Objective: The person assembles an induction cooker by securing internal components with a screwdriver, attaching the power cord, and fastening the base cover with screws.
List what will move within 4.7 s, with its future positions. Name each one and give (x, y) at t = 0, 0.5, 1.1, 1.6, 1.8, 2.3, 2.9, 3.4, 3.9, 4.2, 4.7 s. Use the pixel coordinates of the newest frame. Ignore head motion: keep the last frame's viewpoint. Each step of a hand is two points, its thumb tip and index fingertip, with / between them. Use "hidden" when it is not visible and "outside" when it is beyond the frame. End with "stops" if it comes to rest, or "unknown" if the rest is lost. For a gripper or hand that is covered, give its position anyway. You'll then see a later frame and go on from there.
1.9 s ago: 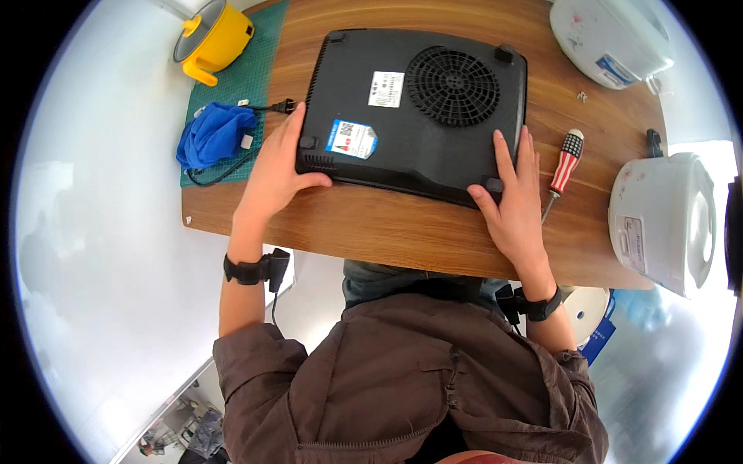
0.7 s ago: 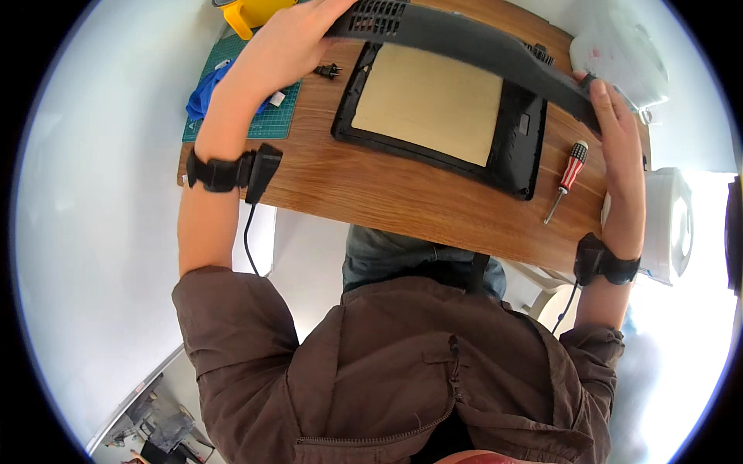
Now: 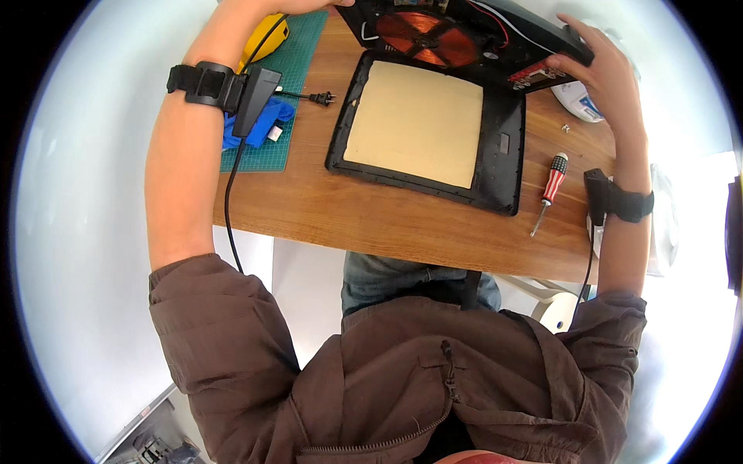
black induction cooker base cover: (470, 32) (457, 25) (453, 21) (454, 23) (454, 24) (453, 22) (454, 24) (451, 24) (450, 25) (447, 30) (437, 82)
black power cord: (265, 41) (265, 41) (265, 41) (289, 88) (288, 88) (287, 88) (288, 88) (288, 89) (286, 89) (281, 88) (224, 165)
left hand: (348, 0)/outside outside outside outside outside outside outside outside outside outside (327, 95)/(345, 63)
right hand: (557, 54)/(557, 13) (472, 29)/outside (477, 18)/outside (481, 18)/outside (481, 21)/outside (480, 18)/outside (479, 18)/outside (479, 17)/outside (477, 19)/outside (476, 29)/outside (469, 111)/(442, 80)

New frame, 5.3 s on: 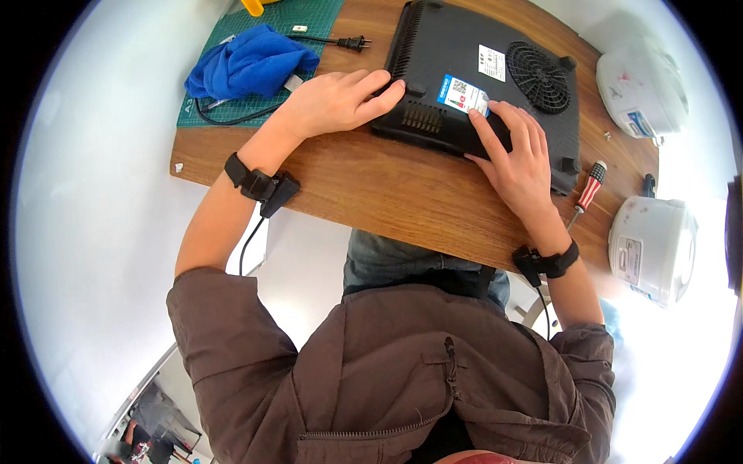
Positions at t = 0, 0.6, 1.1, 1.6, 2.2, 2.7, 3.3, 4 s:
black induction cooker base cover: (485, 88) (484, 87) (481, 86) (483, 88) (482, 93) (478, 92) (490, 106) (490, 106)
left hand: (371, 97)/(401, 85) (365, 100)/(400, 88) (365, 97)/(387, 64) (373, 120)/(386, 85) (373, 133)/(393, 86) (372, 133)/(386, 96) (368, 135)/(375, 95) (472, 102)/(470, 58)
right hand: (480, 155)/(472, 113) (459, 148)/(456, 105) (465, 145)/(452, 107) (467, 152)/(455, 112) (461, 158)/(456, 116) (463, 155)/(454, 113) (455, 161)/(450, 114) (586, 175)/(604, 159)

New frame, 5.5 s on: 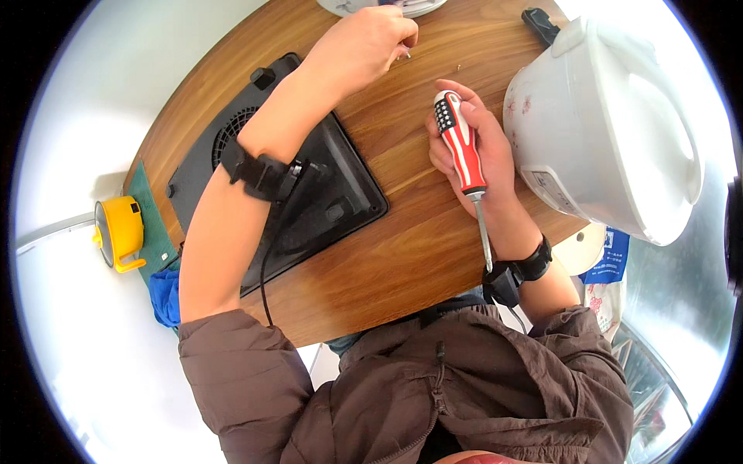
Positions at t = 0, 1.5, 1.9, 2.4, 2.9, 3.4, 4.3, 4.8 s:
stars-and-stripes screwdriver: (467, 165) (431, 116) (420, 114) (415, 125) (423, 123) (340, 195) (178, 356) (181, 342)
small silver screw: (405, 53) hidden (292, 161) (287, 169) (304, 175) (264, 257) hidden hidden
left hand: (402, 52)/(408, 44) (309, 194)/(296, 179) (276, 182)/(267, 162) (275, 183)/(278, 161) (298, 184)/(290, 174) (264, 261)/(255, 255) (221, 292)/(210, 290) (230, 288)/(221, 285)
right hand: (465, 104)/(439, 88) (481, 104)/(451, 102) (474, 105)/(452, 108) (469, 109)/(452, 107) (479, 114)/(467, 97) (382, 195)/(398, 134) (182, 355)/(154, 363) (184, 345)/(157, 347)

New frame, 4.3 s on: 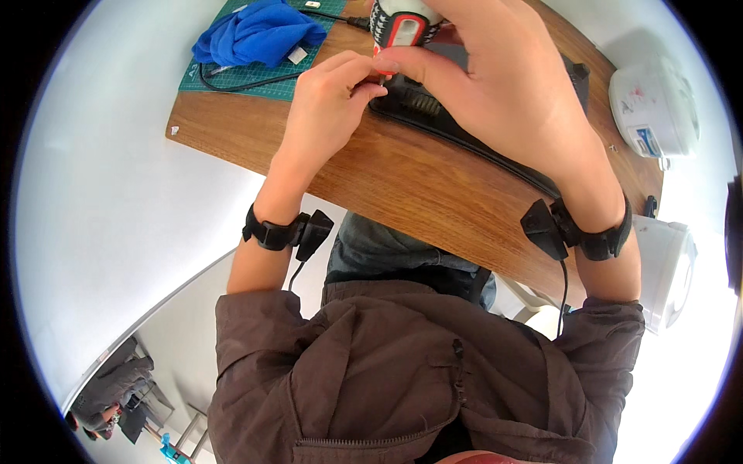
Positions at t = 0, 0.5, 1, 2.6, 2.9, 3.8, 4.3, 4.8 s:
stars-and-stripes screwdriver: (397, 41) (374, 43) (360, 48) (377, 56) (367, 53) (349, 66) (348, 79) (352, 81)
left hand: (379, 88)/(378, 72) (373, 97)/(372, 84) (372, 100)/(371, 86) (392, 118)/(386, 81) (395, 118)/(386, 82) (398, 114)/(389, 85) stops
right hand: (392, 49)/outside (374, 51)/outside (375, 63)/(326, 14) (389, 41)/(388, 16) (374, 41)/(383, 12) (348, 62)/(361, 31) (351, 65)/(367, 35) (355, 61)/(373, 29)

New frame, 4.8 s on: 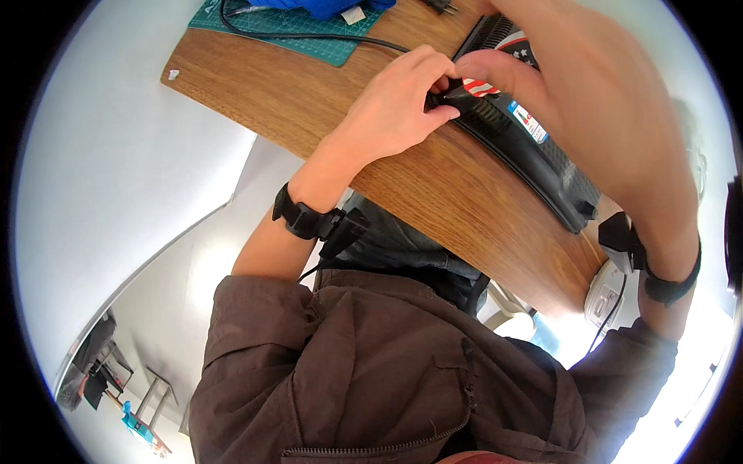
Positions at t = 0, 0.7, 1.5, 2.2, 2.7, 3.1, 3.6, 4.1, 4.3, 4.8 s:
stars-and-stripes screwdriver: (482, 85) (496, 73) (496, 71) (552, 25) (681, 187) (654, 212) (646, 249) (649, 237) (648, 230) (632, 198)
left hand: (448, 113)/(449, 82) (453, 112)/(455, 82) (455, 110)/(455, 79) (446, 110)/(452, 70) (449, 110)/(466, 66) (571, 113)/(586, 98) (610, 184)/(610, 173) (611, 178)/(609, 171) (615, 181)/(615, 174) (649, 140)/(646, 140)
right hand: (499, 67)/(527, 41) (507, 67)/(541, 47) (506, 70)/(545, 51) outside/(626, 9) (679, 224)/(672, 193) (646, 215)/(648, 203) (642, 229)/(644, 236) (644, 222)/(645, 227) (644, 216)/(645, 221) (624, 199)/(633, 199)

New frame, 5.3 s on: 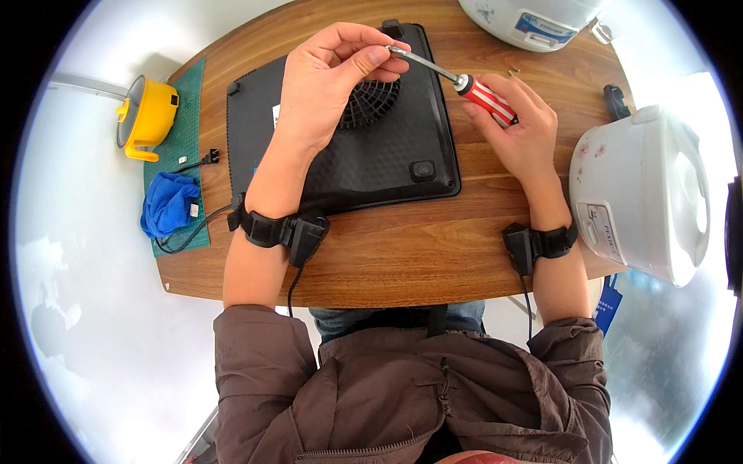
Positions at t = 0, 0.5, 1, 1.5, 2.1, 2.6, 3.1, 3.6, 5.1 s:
stars-and-stripes screwdriver: (470, 88) (459, 98) (456, 25) outside outside outside outside outside outside
small silver screw: (388, 49) (380, 72) (371, 17) hidden hidden hidden hidden hidden hidden
left hand: (382, 47)/(391, 39) (362, 71)/(372, 70) (365, 17)/(381, 4) (417, 12)/(419, 5) (414, 21)/(421, 16) (411, 24)/(418, 22) (408, 28)/(418, 23) (408, 33)/(421, 25) (405, 21)/(417, 20)
right hand: (464, 104)/(480, 79) (461, 119)/(473, 90) (482, 42)/outside outside outside outside outside outside outside

